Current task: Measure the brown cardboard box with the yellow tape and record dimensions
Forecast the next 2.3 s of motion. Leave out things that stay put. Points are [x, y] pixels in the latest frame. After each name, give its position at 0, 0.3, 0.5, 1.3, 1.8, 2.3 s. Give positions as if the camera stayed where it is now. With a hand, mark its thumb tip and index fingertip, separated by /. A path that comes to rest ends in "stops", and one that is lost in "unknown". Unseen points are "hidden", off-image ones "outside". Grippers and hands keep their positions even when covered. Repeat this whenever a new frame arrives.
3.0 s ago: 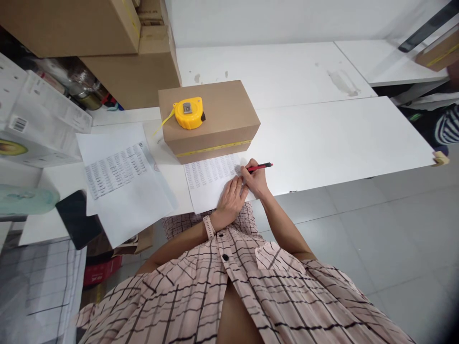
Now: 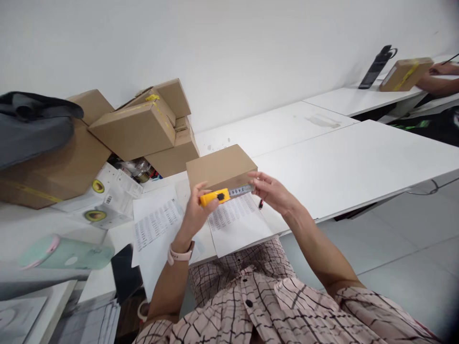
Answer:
yellow tape measure: [215, 198] [163, 181] [163, 186] [176, 177] stops
left hand: [216, 198]/[206, 184] [161, 177]/[158, 178] [162, 179]/[159, 182] [175, 172]/[173, 174] stops
right hand: [252, 180]/[249, 175] [252, 144]/[257, 140] [240, 153]/[244, 151] [245, 151]/[243, 148] [245, 152]/[244, 150] [247, 153]/[247, 154]

